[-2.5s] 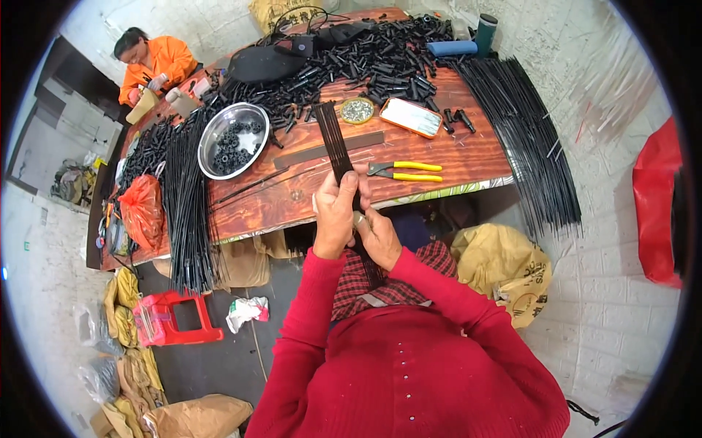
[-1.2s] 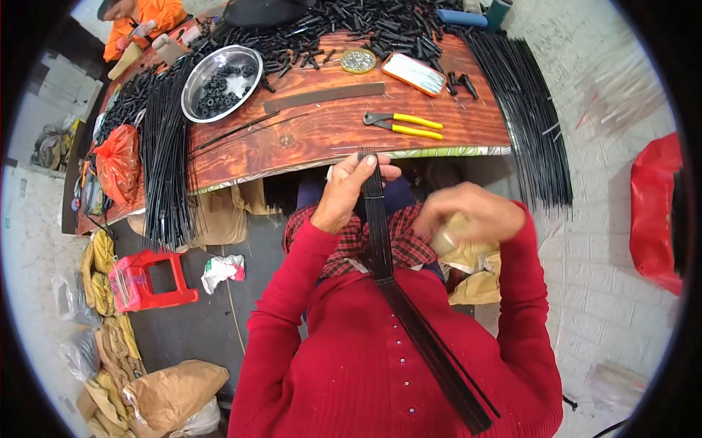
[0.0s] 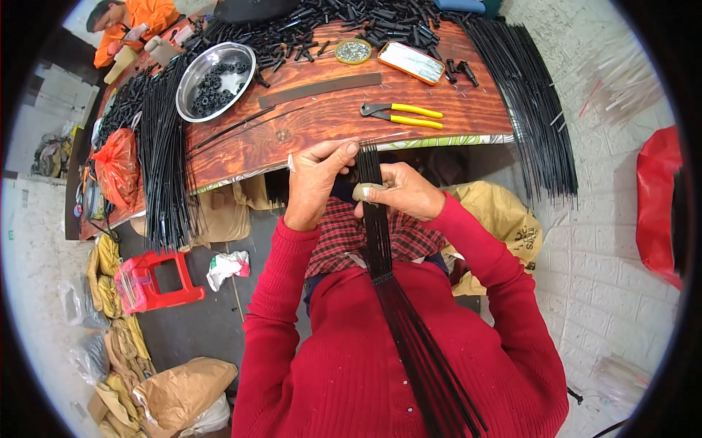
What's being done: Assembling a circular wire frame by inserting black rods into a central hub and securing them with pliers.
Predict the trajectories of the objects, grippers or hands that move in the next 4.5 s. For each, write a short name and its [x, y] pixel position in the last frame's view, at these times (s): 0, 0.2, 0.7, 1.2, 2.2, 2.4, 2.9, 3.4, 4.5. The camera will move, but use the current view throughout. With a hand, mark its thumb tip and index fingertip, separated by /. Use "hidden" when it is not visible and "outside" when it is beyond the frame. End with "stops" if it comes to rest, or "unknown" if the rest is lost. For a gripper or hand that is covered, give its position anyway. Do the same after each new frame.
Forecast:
bundle of black rods: [383, 278] [384, 276] [385, 280] [384, 276] [385, 257] [387, 255] [388, 250] [390, 230] [392, 243]
left hand: [353, 146]/[356, 141] [352, 144]/[354, 141] [353, 149]/[353, 145] [356, 148]/[358, 144] [295, 70]/[292, 62] [303, 72]/[302, 64] [309, 70]/[301, 58] [329, 24]/[318, 11] [296, 64]/[301, 60]
right hand: [362, 188]/[355, 189] [364, 185]/[357, 192] [374, 179]/[361, 184] [367, 171]/[357, 172] [364, 157]/[362, 165] [366, 156]/[364, 165] [366, 154]/[364, 162] [374, 148]/[370, 152] [367, 151]/[362, 156]

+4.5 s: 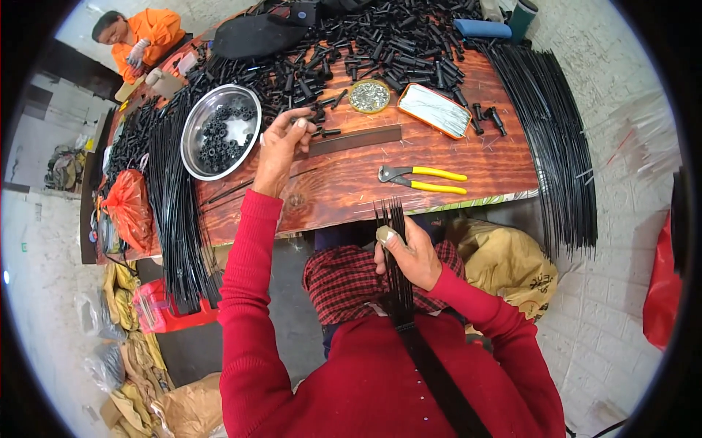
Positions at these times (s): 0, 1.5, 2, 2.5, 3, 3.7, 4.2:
bundle of black rods: [405, 325] [409, 323] [405, 332] [402, 340] [403, 350] stops
small black plastic hub: hidden [294, 107] [326, 173] [348, 233] [362, 255] [362, 240] [360, 235]
left hand: [306, 119]/[311, 111] [288, 106]/[285, 91] [318, 173]/[324, 155] [342, 225]/[355, 212] [357, 257]/[365, 240] [350, 243]/[363, 229] [347, 237]/[360, 226]
right hand: [385, 231]/[379, 230] [385, 230]/[379, 231] [385, 242]/[378, 241] [385, 249]/[377, 243] [382, 263]/[372, 254] [374, 262]/[365, 252] [379, 258]/[369, 251]

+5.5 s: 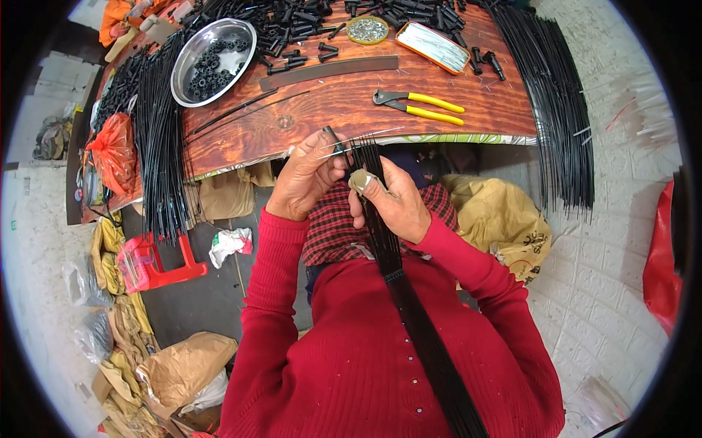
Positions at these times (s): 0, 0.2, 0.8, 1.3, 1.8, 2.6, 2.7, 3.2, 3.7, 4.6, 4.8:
left hand: [324, 138]/[340, 137] [325, 138]/[340, 137] [311, 146]/[337, 137] [308, 166]/[325, 136] [321, 157]/[332, 135] [328, 153]/[327, 136] [327, 153]/[326, 136] stops
right hand: [360, 174]/[349, 174] [359, 173]/[348, 175] [354, 173]/[348, 177] [348, 177]/[344, 173] [352, 174]/[346, 170] [347, 175]/[349, 170] [347, 174]/[349, 170] [354, 168]/[347, 187] [354, 167]/[342, 179] [348, 170]/[343, 194] [349, 173]/[342, 197]

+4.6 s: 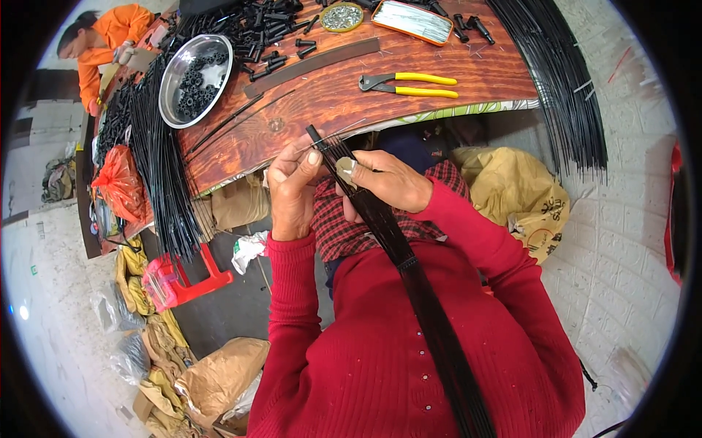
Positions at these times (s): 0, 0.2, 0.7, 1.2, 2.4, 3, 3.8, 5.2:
bundle of black rods: [408, 263] [407, 264] [407, 265] [409, 265] [408, 255] [412, 246] [415, 255] [406, 270]
small black plastic hub: [316, 138] [315, 139] [314, 143] [314, 143] [352, 117] [360, 110] [353, 117] hidden
large black plastic hub sleeve: hidden hidden hidden hidden hidden hidden [314, 79] [307, 120]
left hand: [315, 153]/[318, 133] [315, 155]/[318, 134] [316, 160]/[313, 135] [315, 162]/[315, 135] [301, 89]/[308, 71] [290, 15]/[278, 13] [313, 83]/[312, 63] [305, 126]/[315, 91]
right hand: [343, 165]/[344, 189] [344, 168]/[343, 192] [344, 168]/[341, 194] [346, 169]/[337, 192] [365, 134]/[352, 136] [375, 128]/[361, 127] [371, 138]/[353, 134] [346, 157]/[331, 155]

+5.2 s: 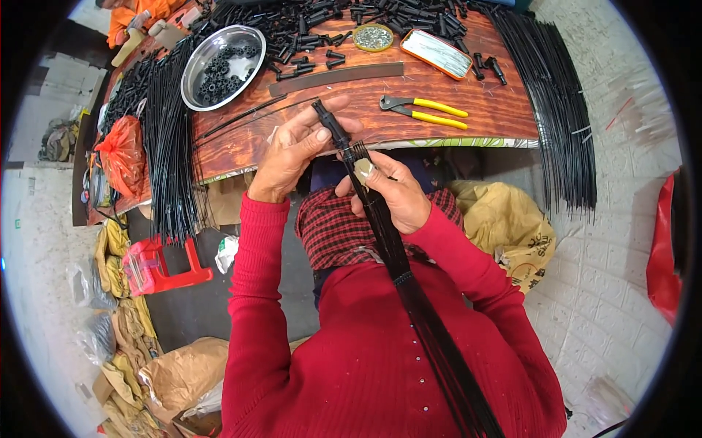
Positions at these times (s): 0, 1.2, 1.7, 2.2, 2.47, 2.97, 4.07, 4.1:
large black plastic hub sleeve: [331, 124] [334, 129] [326, 133] [324, 133] [326, 134] [321, 135] stops
left hand: [332, 128]/[341, 100] [336, 140]/[345, 122] [335, 164]/[338, 118] [337, 167]/[332, 118] [341, 166]/[335, 121] [344, 163]/[328, 120] [339, 164]/[325, 123] [338, 165]/[325, 123]
right hand: [362, 165]/[345, 162] [362, 166]/[344, 165] [360, 168]/[340, 171] [361, 170]/[337, 171] [364, 168]/[340, 171] [364, 167]/[339, 171] [358, 163]/[338, 177] [358, 164]/[338, 178]

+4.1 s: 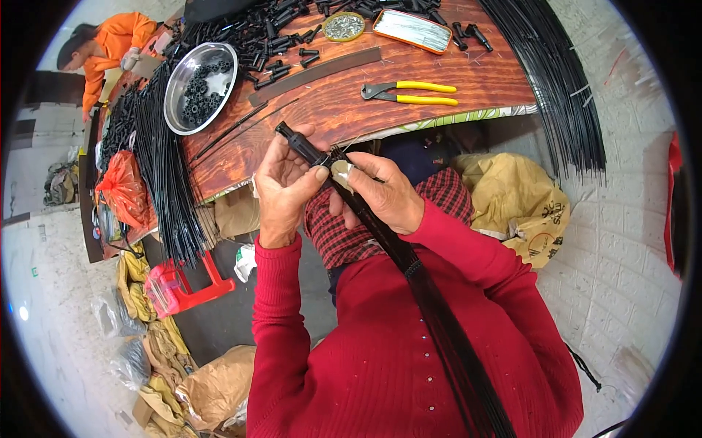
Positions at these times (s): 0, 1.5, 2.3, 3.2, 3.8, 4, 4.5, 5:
bundle of black rods: [411, 268] [334, 143] [292, 127] [305, 145] [310, 146] stops
large black plastic hub sleeve: [301, 143] [303, 48] [270, 70] [267, 78] stops
left hand: [324, 168]/[305, 127] [373, 149]/[287, 108] [279, 85]/[282, 78] [273, 100]/[269, 87] [278, 99]/[271, 86] [281, 97]/[272, 85] [278, 97]/[269, 87] [279, 103]/[271, 85]
right hand: [343, 164]/[328, 180] [319, 77]/[313, 71] [293, 99]/[294, 71] [299, 116]/[301, 84] [312, 103]/[309, 106] [314, 106]/[315, 101] [312, 112]/[314, 102] [314, 112]/[311, 103]

